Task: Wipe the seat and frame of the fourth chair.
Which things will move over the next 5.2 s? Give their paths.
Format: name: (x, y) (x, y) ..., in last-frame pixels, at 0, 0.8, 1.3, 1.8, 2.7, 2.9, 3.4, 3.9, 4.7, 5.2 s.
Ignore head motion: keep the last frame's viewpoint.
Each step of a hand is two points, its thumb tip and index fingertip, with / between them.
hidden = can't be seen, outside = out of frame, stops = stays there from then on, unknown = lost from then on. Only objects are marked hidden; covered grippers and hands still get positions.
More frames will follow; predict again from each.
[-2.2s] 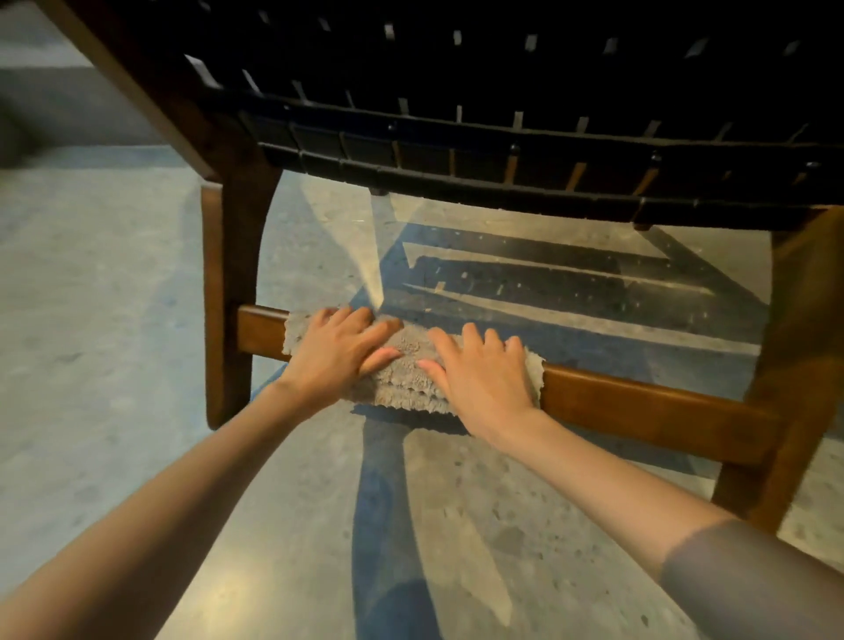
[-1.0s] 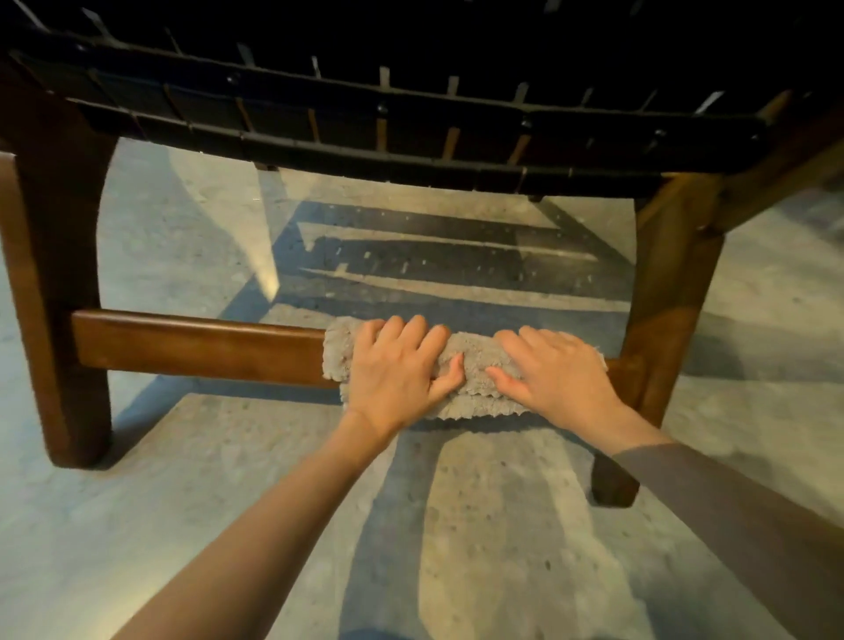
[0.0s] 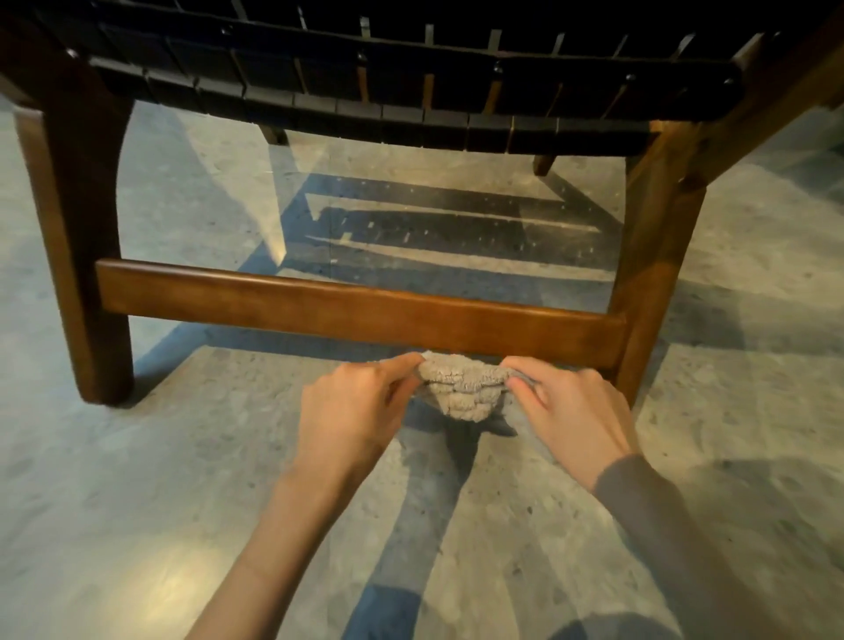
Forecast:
gray cleaning cloth: (462, 384) (467, 375) (503, 368) (491, 366) (237, 333) (188, 329) (257, 337) (472, 364) (502, 384) (378, 383)
left hand: (416, 376)/(423, 357) (443, 379)/(448, 376) (473, 360)/(492, 360) (452, 361)/(445, 357) (202, 332)/(209, 318) (151, 326)/(169, 315) (223, 337)/(230, 325) (434, 359)/(444, 347) (478, 400)/(467, 395) (310, 418)/(323, 414)
right hand: (506, 375)/(500, 351) (513, 384)/(522, 378) (563, 372)/(557, 369) (536, 380)/(557, 359) (282, 341)/(269, 327) (225, 340)/(239, 328) (301, 345)/(303, 334) (519, 371)/(511, 365) (552, 401)/(549, 398) (412, 393)/(423, 375)

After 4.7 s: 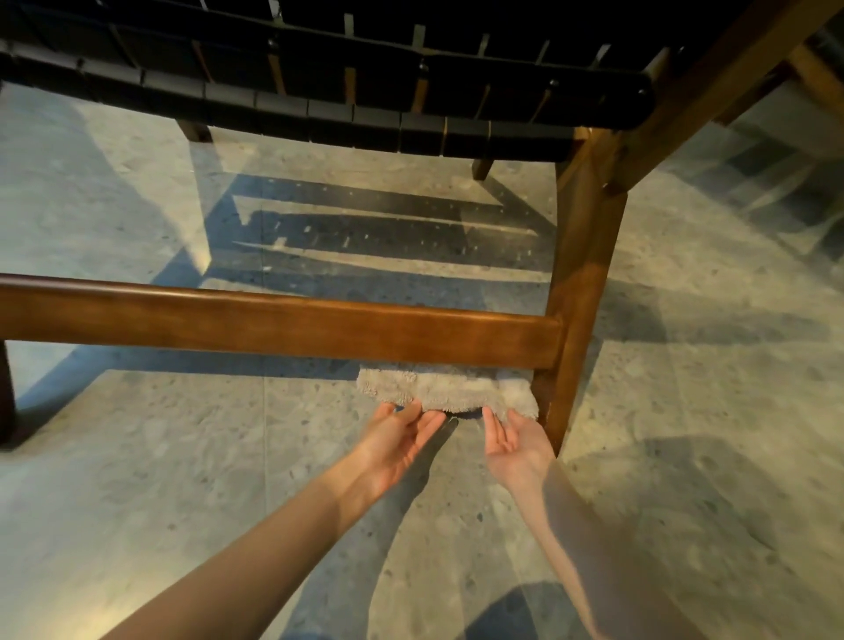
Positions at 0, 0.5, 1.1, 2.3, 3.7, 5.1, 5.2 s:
gray cleaning cloth: (448, 391) (314, 401) outside hidden hidden outside outside
left hand: (424, 410)/(414, 404) (236, 446)/(253, 441) outside unknown
right hand: (497, 406)/(495, 402) (352, 410)/(364, 388) (50, 223)/(87, 227) unknown

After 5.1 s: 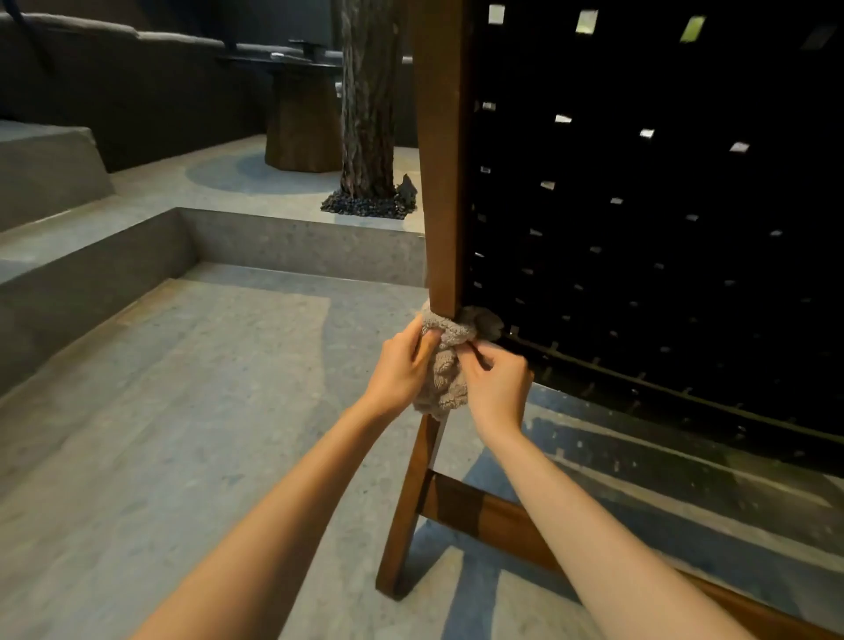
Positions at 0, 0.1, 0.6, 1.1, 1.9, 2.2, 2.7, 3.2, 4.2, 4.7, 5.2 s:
gray cleaning cloth: (448, 359) (448, 366) (441, 390) (437, 420) (413, 512) (401, 567) (402, 549) (392, 580) (697, 472) outside outside
left hand: (433, 328)/(444, 339) (432, 335)/(446, 344) (438, 350)/(436, 376) (438, 391)/(449, 391) (401, 517)/(392, 541) (385, 564)/(387, 582) (397, 526)/(409, 516) (385, 559)/(396, 565) (681, 413)/(650, 367) outside outside
right hand: (458, 341)/(451, 355) (457, 347)/(451, 344) (459, 371)/(468, 352) (450, 403)/(435, 406) (419, 503)/(426, 470) (404, 557)/(417, 532) (413, 542)/(416, 519) (394, 569)/(385, 558) (707, 429)/(713, 393) outside outside

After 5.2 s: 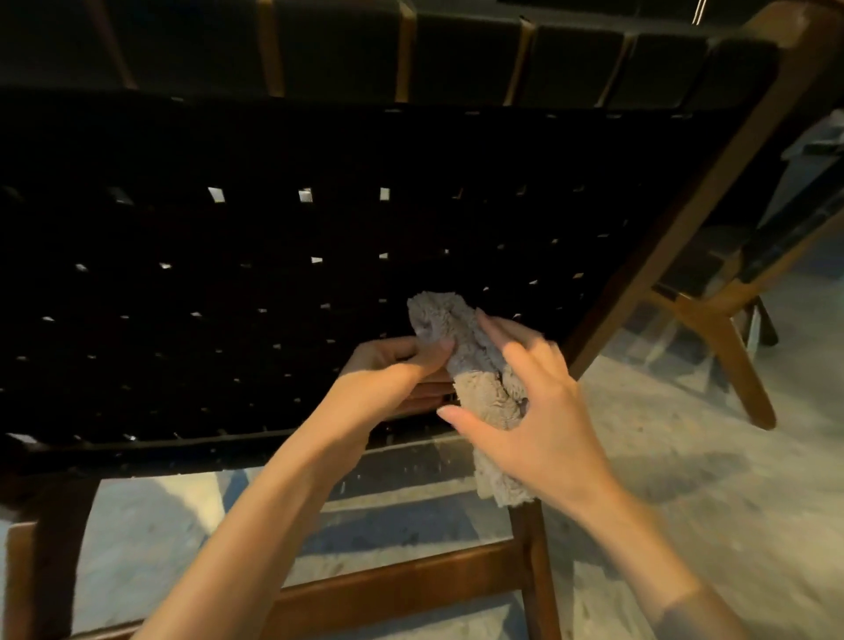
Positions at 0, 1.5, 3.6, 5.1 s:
gray cleaning cloth: (477, 385) (542, 261) (433, 408) (345, 424)
left hand: (457, 344)/(469, 343) (355, 345)/(388, 271) (308, 336)/(311, 270) (206, 320)/(183, 245)
right hand: (445, 398)/(473, 309) (545, 267)/(525, 258) (426, 432)/(395, 413) (380, 443)/(326, 429)

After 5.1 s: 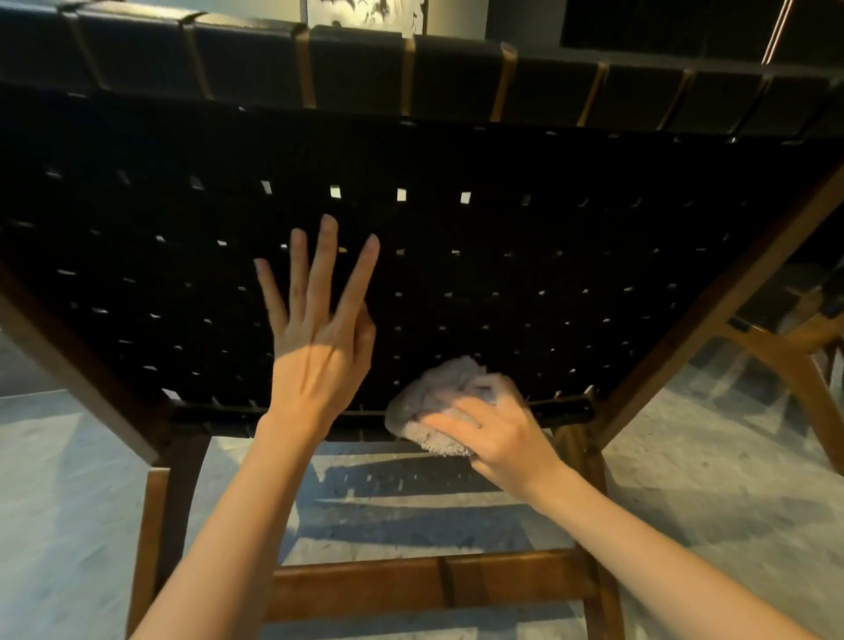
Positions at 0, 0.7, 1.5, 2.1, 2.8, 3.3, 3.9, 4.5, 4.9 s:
gray cleaning cloth: (444, 405) (416, 241) (369, 280) (345, 308) (259, 289) (224, 208) (323, 414) (104, 164) (255, 380)
left hand: (355, 299)/(358, 236) (314, 285)/(304, 219) (268, 274)/(221, 199) (255, 283)/(215, 216) (212, 277)/(155, 201) (178, 281)/(128, 203) (150, 291)/(119, 216) (8, 268)/outside (29, 304)/outside
right hand: (473, 426)/(430, 407) (419, 263)/(389, 243) (374, 303)/(350, 266) (328, 349)/(295, 333) (280, 303)/(233, 276) (231, 213)/(194, 199) (301, 438)/(278, 429) (110, 167)/(44, 135) (224, 406)/(181, 391)

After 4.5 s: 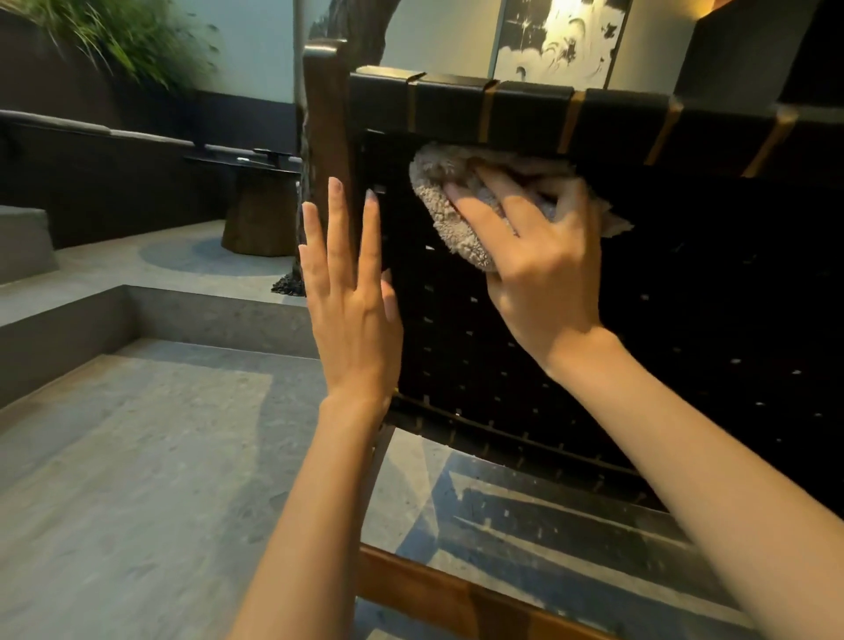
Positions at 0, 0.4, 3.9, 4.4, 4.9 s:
gray cleaning cloth: (501, 205) (486, 394) (841, 570) outside outside
left hand: (379, 270)/(361, 198) (369, 297)/(353, 230) (662, 505)/(689, 481) (683, 500)/(710, 481) (682, 497)/(710, 474)
right hand: (510, 207)/(464, 179) (450, 410)/(427, 388) (831, 573)/(820, 509) outside (843, 558)/(841, 499)

